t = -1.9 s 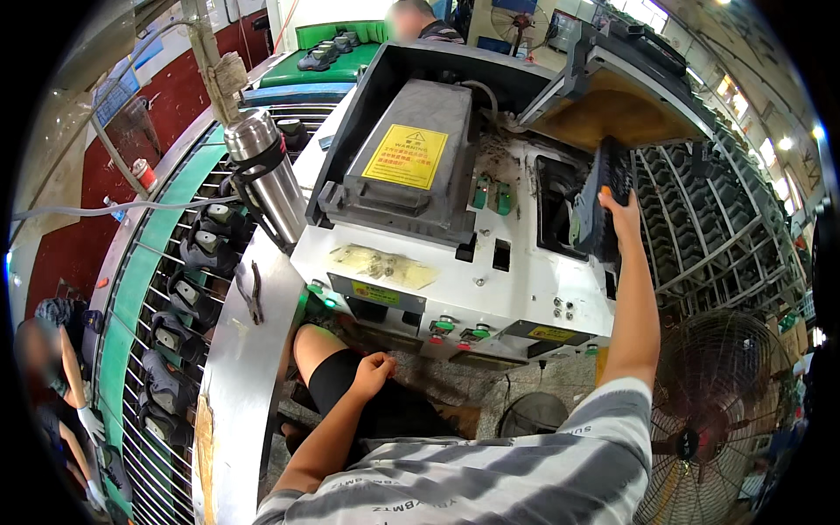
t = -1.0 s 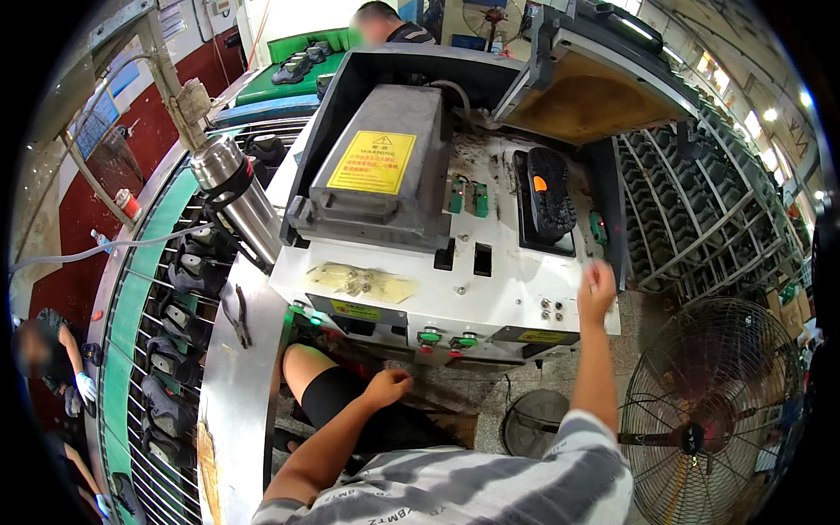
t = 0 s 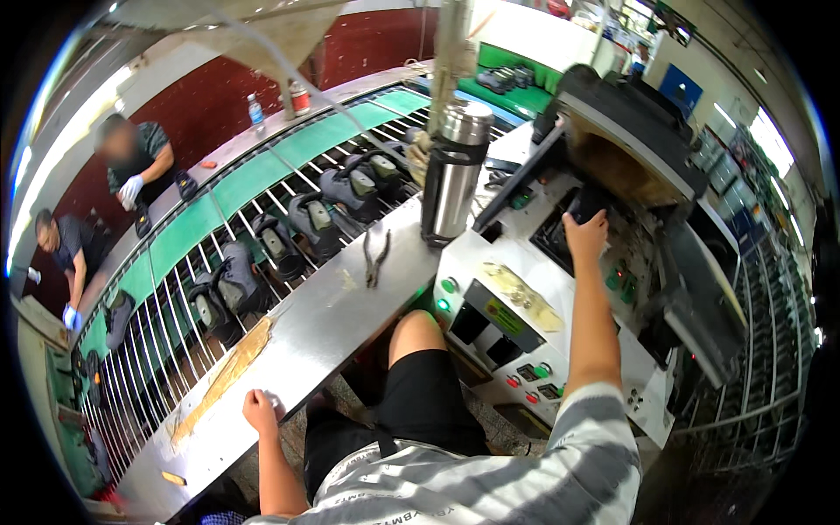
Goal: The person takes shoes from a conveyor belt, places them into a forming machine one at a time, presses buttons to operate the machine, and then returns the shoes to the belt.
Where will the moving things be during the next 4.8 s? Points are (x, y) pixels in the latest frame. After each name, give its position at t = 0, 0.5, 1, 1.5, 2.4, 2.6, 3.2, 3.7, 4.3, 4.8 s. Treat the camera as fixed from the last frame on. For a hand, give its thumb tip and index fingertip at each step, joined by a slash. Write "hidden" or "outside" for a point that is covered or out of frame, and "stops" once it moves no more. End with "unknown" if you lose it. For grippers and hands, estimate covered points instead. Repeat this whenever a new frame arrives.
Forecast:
grey shoe with black and orange sole: (584, 210) (590, 201) (478, 239) (219, 372) (187, 317) (184, 317) (191, 320) stops
left hand: (258, 390)/(262, 391) (266, 406)/(269, 409) (328, 385)/(325, 354) (208, 412)/(209, 395) (177, 316)/(163, 311) (179, 316)/(165, 303) (194, 333)/(178, 328) (203, 345)/(185, 335) (110, 392)/(96, 383) (108, 388)/(92, 387)
right hand: (565, 217)/(601, 211) (560, 223)/(604, 231) (452, 282)/(460, 257) (398, 350)/(396, 329) (468, 362)/(466, 354) (479, 380)/(479, 373) (370, 362)/(366, 350) (253, 386)/(247, 385) (259, 397)/(254, 393) (257, 408)/(254, 400)

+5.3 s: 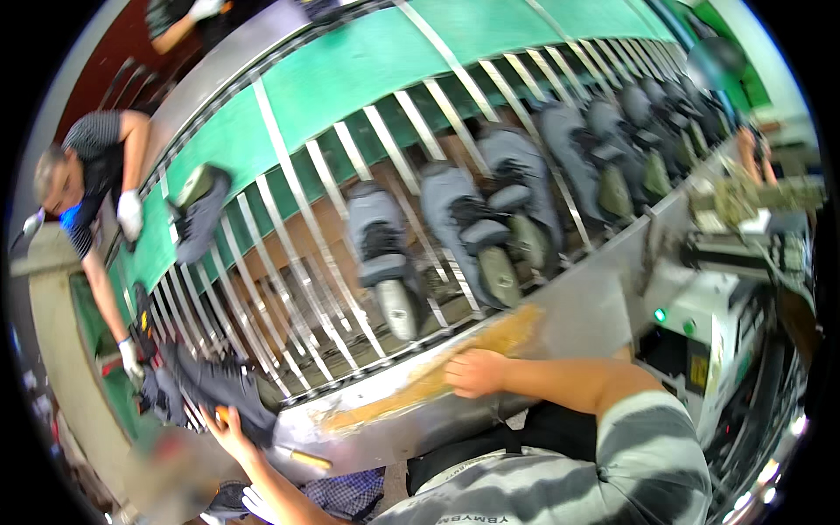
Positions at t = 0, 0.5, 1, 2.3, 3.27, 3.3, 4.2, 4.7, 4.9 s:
grey shoe with black and orange sole: hidden hidden (749, 448) hidden (742, 405) (744, 404) (729, 441) (568, 477) (440, 450)
grey shoe with black and orange sole: (217, 387) (473, 398) (687, 410) (760, 315) (738, 307) (738, 307) hidden hidden hidden
left hand: (228, 408)/(202, 402) (445, 452)/(466, 406) (659, 422)/(663, 411) (564, 355)/(563, 359) (568, 337)/(569, 330) (555, 340)/(556, 334) (584, 392)/(585, 385) (509, 477)/(525, 438) (410, 451)/(409, 420)
right hand: (456, 391)/(454, 379) (465, 371)/(453, 371) (701, 414)/(689, 426) (762, 314)/(767, 320) (741, 390)/(740, 396) (742, 391)/(740, 396) (723, 431)/(723, 424) (623, 469)/(627, 450) (632, 394)/(637, 379)

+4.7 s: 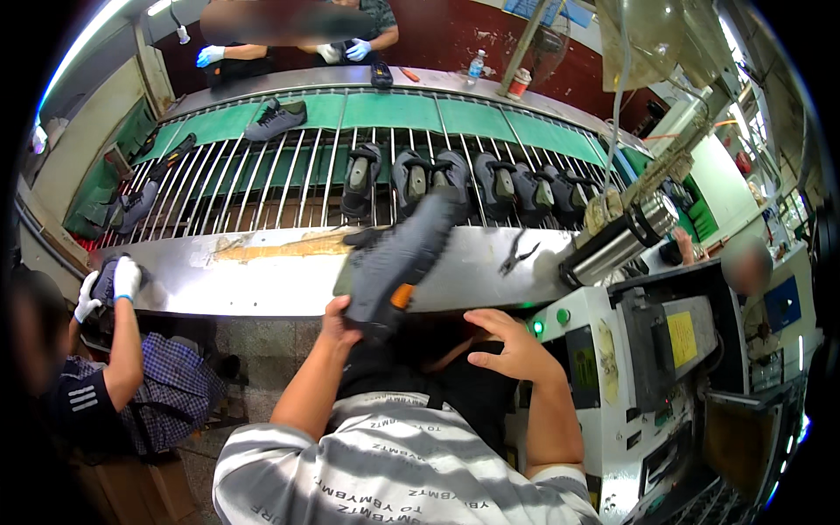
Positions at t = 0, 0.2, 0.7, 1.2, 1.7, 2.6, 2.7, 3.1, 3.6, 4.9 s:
grey shoe with black and orange sole: (398, 266) (312, 242) (316, 178) (329, 177) stops
left hand: (346, 296)/(375, 280) (285, 266)/(300, 255) (314, 192)/(297, 178) (343, 280)/(334, 263) (330, 272)/(326, 262) (325, 280)/(322, 266) stops
right hand: (473, 357)/(473, 318) (496, 331)/(501, 318) (479, 405)/(480, 407) (466, 410)/(467, 411) (597, 430)/(603, 426) (603, 457)/(607, 453) (602, 460)/(606, 455) (604, 455)/(609, 450) (610, 440)/(614, 438) (610, 443)/(615, 439)

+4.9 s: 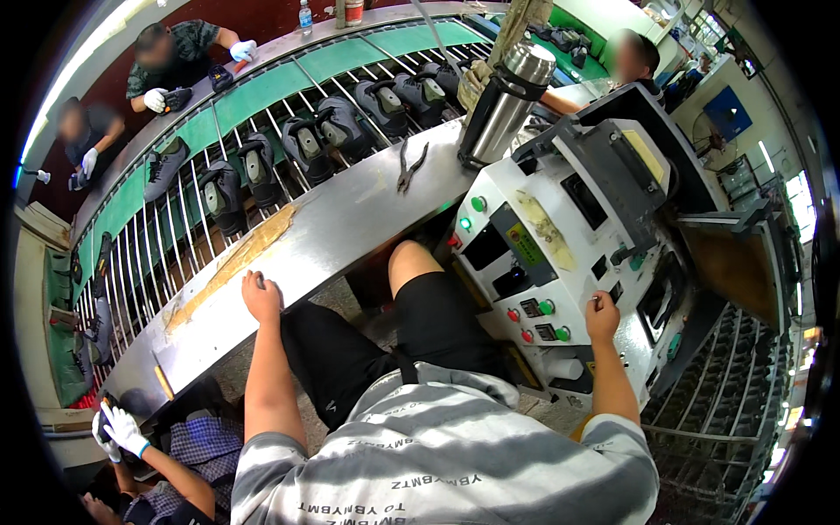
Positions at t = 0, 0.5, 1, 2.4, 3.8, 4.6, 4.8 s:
grey shoe with black and orange sole: hidden (600, 183) (598, 185) (183, 261) (205, 216) stops
left hand: (264, 282)/(259, 274) (259, 289)/(257, 281) (264, 290)/(261, 284) (181, 283)/(181, 276) (266, 283)/(249, 276) (272, 286)/(255, 279) (281, 282)/(262, 276)
right hand: (592, 301)/(595, 295) (597, 206)/(625, 202) (600, 168)/(627, 188) (470, 214)/(471, 182) (593, 186)/(600, 181) (592, 184)/(595, 182) (484, 182)/(483, 175)

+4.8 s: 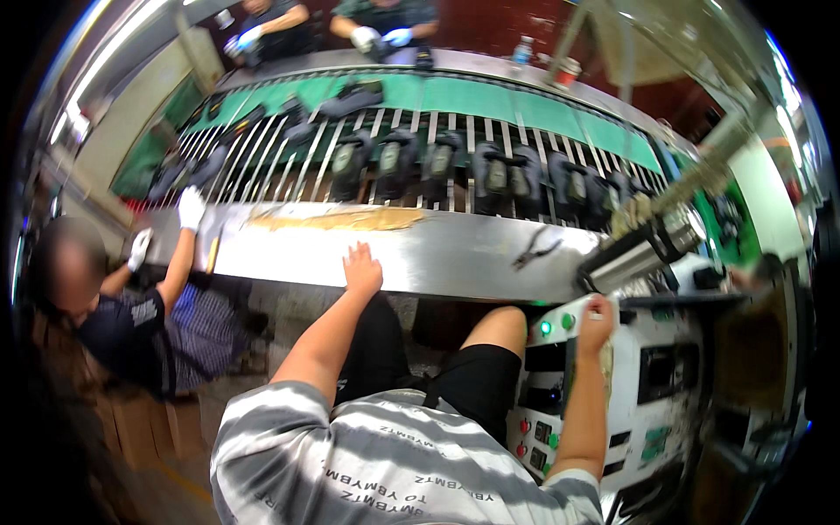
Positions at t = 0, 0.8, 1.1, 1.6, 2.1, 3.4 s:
grey shoe with black and orange sole: (298, 121) (298, 121) (304, 111) (272, 142) (330, 347) (659, 512)
left hand: (376, 261)/(364, 244) (287, 148)/(302, 154) (296, 135)/(303, 137) (257, 185)/(267, 183) (304, 352)/(326, 347) (487, 393)/(479, 401)
right hand: (590, 307)/(593, 301) (384, 246)/(388, 237) (383, 248)/(388, 241) (378, 242)/(384, 236) (398, 274)/(364, 277) (659, 518)/outside

